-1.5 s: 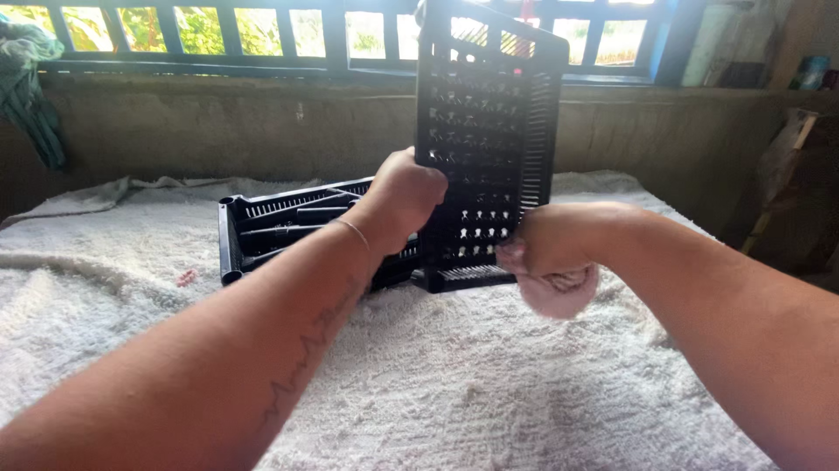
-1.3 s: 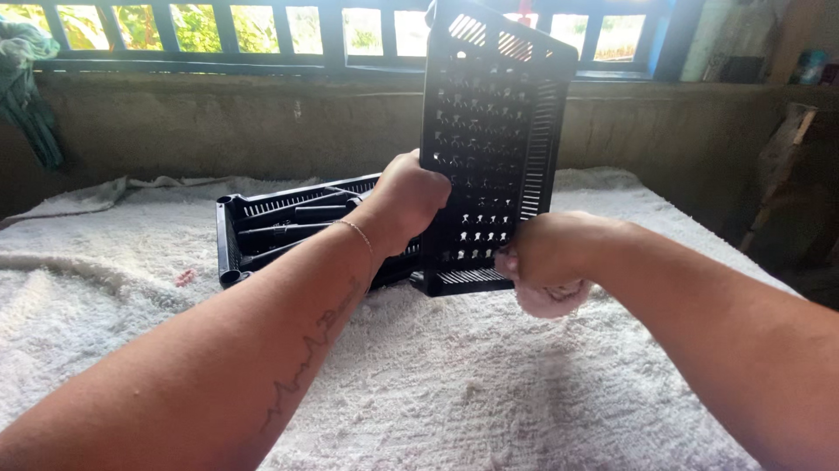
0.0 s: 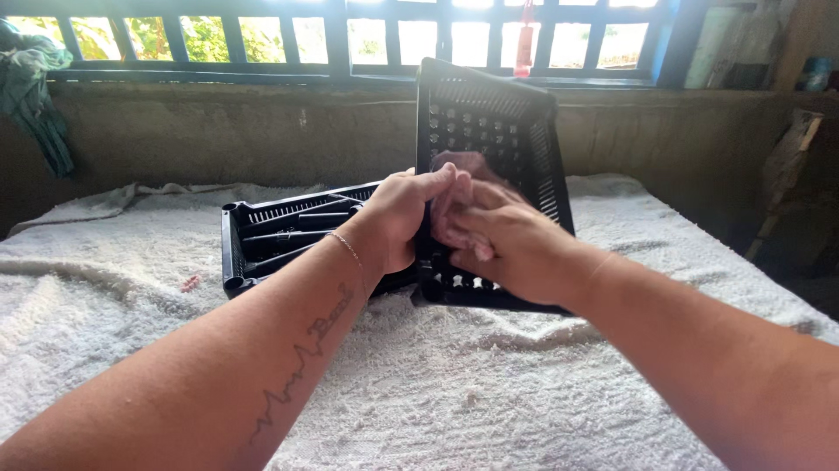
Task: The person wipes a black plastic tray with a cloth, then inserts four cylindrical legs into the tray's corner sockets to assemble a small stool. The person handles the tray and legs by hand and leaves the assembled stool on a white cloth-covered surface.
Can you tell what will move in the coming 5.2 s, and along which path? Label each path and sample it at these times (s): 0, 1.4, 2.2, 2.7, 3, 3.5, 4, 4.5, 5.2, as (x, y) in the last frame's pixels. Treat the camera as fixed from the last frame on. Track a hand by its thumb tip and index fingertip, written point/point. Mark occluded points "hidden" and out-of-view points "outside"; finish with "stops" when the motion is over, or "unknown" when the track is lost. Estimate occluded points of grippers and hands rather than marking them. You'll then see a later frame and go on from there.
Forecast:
black perforated plastic tray: (493, 183) (521, 204) (518, 213) (530, 231) (499, 191) (519, 173) (489, 168) (508, 185) (509, 177)
pink cloth: (461, 199) (522, 149) (495, 170) (529, 138) (463, 240) (514, 179) (473, 253) (535, 197) (503, 224)
left hand: (447, 168)/(457, 190) (472, 228)/(488, 200) (471, 223)/(491, 205) (476, 242)/(508, 214) (450, 193)/(459, 181) (474, 187)/(481, 186) (439, 203)/(451, 181) (451, 219)/(470, 193) (464, 218)/(479, 190)
right hand: (449, 251)/(438, 205) (522, 165)/(523, 139) (506, 198)/(486, 188) (524, 154)/(517, 147) (485, 265)/(480, 247) (490, 198)/(494, 179) (486, 284)/(480, 285) (547, 174)/(537, 171) (496, 226)/(483, 216)

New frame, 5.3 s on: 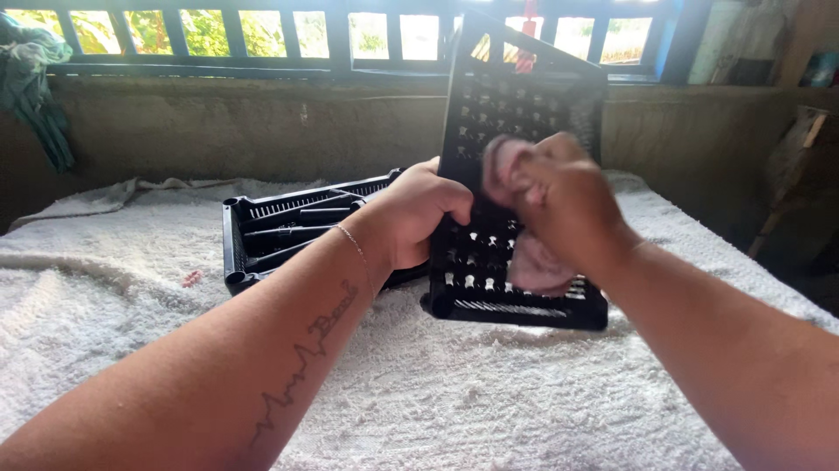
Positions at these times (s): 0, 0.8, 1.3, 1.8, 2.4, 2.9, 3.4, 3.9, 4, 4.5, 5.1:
black perforated plastic tray: (522, 177) (530, 196) (529, 214) (538, 197) (526, 224) (519, 215) (506, 216) (485, 225) (483, 222) (484, 216) (488, 206)
pink cloth: (524, 216) (516, 230) (515, 204) (521, 204) (513, 190) (530, 181) (509, 209) (502, 164) (520, 165) (518, 162) (560, 193)
bunch of short black cylindrical legs: hidden hidden hidden hidden hidden hidden hidden (421, 25) (428, 26) (445, 23) (416, 33)
left hand: (468, 214)/(486, 178) (480, 223)/(497, 201) (476, 232)/(492, 211) (480, 228)/(507, 188) (500, 128)/(501, 139) (474, 115)/(471, 109) (466, 132)/(467, 115) (464, 157)/(436, 62) (465, 151)/(435, 15) (491, 153)/(455, 27) (438, 160)/(426, 58)
right hand: (519, 188)/(513, 178) (495, 211)/(486, 188) (498, 175)/(483, 159) (503, 178)/(503, 160) (486, 159)/(481, 119) (527, 142)/(522, 124) (499, 167)/(500, 143) (487, 147)/(504, 96) (510, 143)/(530, 84) (494, 154)/(516, 122) (577, 157)/(575, 151)

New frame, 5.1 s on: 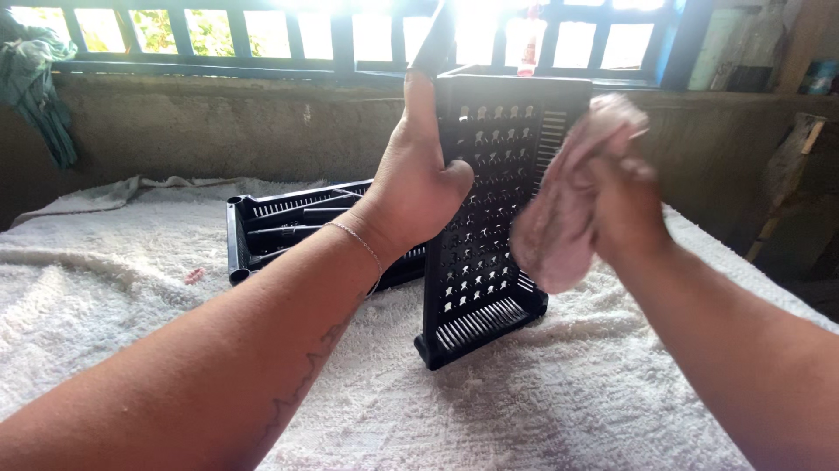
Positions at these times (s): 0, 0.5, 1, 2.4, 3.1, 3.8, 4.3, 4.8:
black perforated plastic tray: (496, 209) (548, 158) (525, 224) (521, 228) (517, 232) (490, 223) (527, 191) (503, 206)
pink cloth: (566, 199) (621, 121) (532, 162) (512, 219) (520, 226) (592, 243) (647, 155) (578, 134)
bunch of short black cylindrical legs: (430, 42) (402, 29) (443, 44) (464, 74) (478, 86) (395, 89) (445, 138) (472, 121)
left hand: (448, 164)/(439, 65) (495, 119)/outside (441, 180)/(465, 73) (470, 157)/(485, 123) (446, 176)/(497, 110) (391, 171)/(400, 93) (422, 200)/(432, 165) (448, 182)/(464, 140)
right hand: (584, 163)/(581, 157) (620, 111)/(629, 79) (536, 178)/(525, 154) (491, 225)/(509, 153) (498, 234)/(525, 162) (603, 216)/(594, 198) (632, 125)/(645, 113) (577, 131)/(589, 117)

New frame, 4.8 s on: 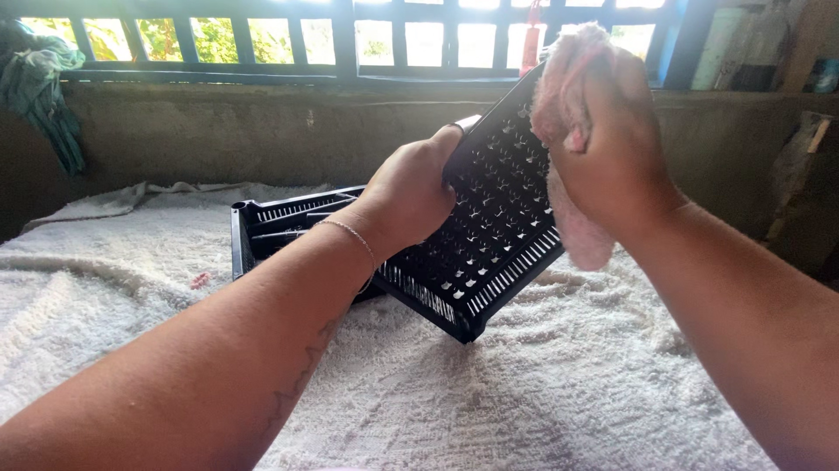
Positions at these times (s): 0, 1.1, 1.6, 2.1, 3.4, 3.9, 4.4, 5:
black perforated plastic tray: (498, 209) (474, 182) (439, 151) (523, 208) (495, 189) (471, 176) (444, 152) (527, 111)
pink cloth: (572, 137) (571, 202) (538, 254) (536, 202) (566, 214) (539, 276) (488, 259) (609, 210)
bunch of short black cylindrical legs: (465, 126) hidden hidden hidden (439, 114) (417, 107) (368, 111) (360, 85)
left hand: (443, 186)/(458, 144) (403, 189)/(414, 141) (327, 206)/(344, 163) (451, 199)/(466, 150) (431, 187)/(443, 139) (421, 176)/(425, 108) (379, 133)/(392, 138) (402, 92)/(371, 92)
right hand: (570, 134)/(582, 120) (575, 193)/(573, 167) (540, 252)/(535, 210) (502, 175)/(523, 101) (540, 178)/(570, 157) (508, 226)/(525, 235) (472, 257)/(470, 246) (606, 161)/(606, 151)

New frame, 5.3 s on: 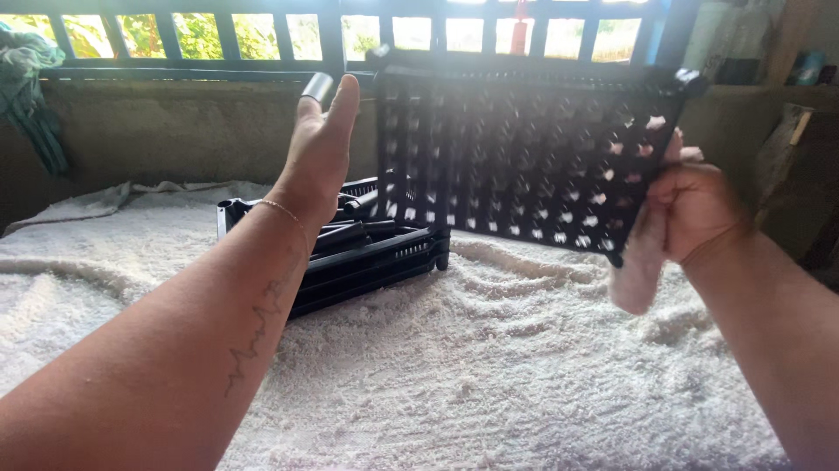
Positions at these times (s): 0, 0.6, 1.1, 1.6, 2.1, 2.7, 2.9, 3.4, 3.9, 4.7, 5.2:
black perforated plastic tray: (518, 157) (498, 223) (489, 227) (487, 239) (486, 239) (485, 238) (486, 239) (492, 236) (491, 239) (497, 235) (486, 240)
pink cloth: (645, 242) (614, 253) (486, 175) (517, 193) (543, 172) (523, 194) (561, 181) (454, 195) (565, 176) (607, 199) (584, 267)
bunch of short black cylindrical legs: (317, 89) (369, 124) (421, 159) (425, 173) (419, 171) (418, 170) (418, 170) (412, 171) (417, 175) (398, 172) (388, 175)
left hand: (350, 82)/(332, 85) (404, 143)/(409, 155) (436, 173)/(433, 173) (433, 195)/(436, 189) (427, 189)/(428, 180) (426, 186)/(423, 173) (427, 190)/(431, 186) (425, 189)/(431, 186) (423, 198)/(427, 194) (405, 192)/(412, 181) (394, 190)/(398, 184)
right hand: (642, 182)/(640, 173) (607, 197)/(611, 193) (489, 184)/(494, 146) (522, 190)/(522, 171) (535, 182)/(543, 153) (509, 184)/(515, 155) (549, 171)/(557, 140) (448, 224)/(445, 191) (549, 169)/(556, 150) (620, 153)/(617, 166) (598, 230)/(588, 231)

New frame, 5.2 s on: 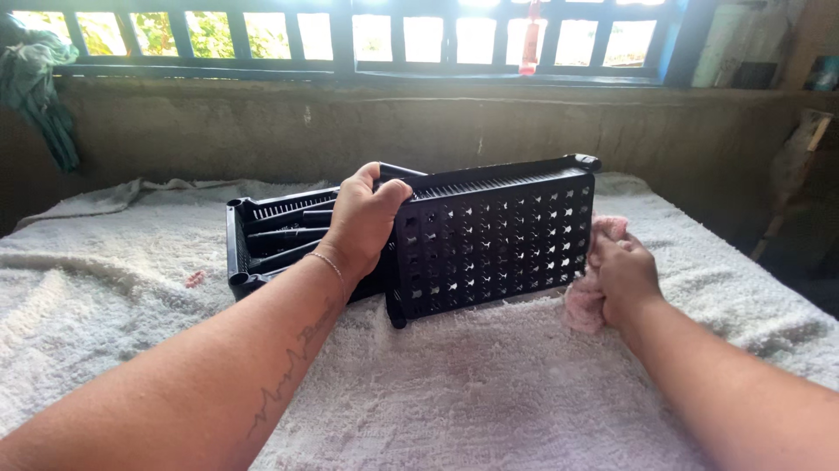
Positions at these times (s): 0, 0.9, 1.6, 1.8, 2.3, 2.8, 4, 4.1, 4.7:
black perforated plastic tray: (494, 242) (491, 167) (574, 282) (560, 294) (546, 296) stops
pink cloth: (593, 272) (610, 232) (669, 179) (590, 208) (549, 286) (501, 198) (472, 201) stops
bunch of short black cylindrical legs: (400, 173) (390, 128) (463, 266) (484, 304) (431, 179) (362, 191) (378, 186) (379, 179) (314, 160)
left hand: (405, 189)/(410, 183) (407, 142)/(404, 141) (508, 344)/(494, 309) (504, 360)/(469, 316) (461, 216)/(427, 200) (423, 226)/(394, 204) (432, 236)/(402, 202) (436, 238)/(404, 193) (386, 195)/(352, 187)
right hand: (609, 236)/(598, 236) (662, 187)/(655, 182) (708, 129)/(690, 121) (627, 154)/(603, 149) (535, 299)/(541, 277) (527, 181)/(509, 190) (505, 209)/(510, 238) (489, 236)/(499, 258) (500, 295)/(508, 291)

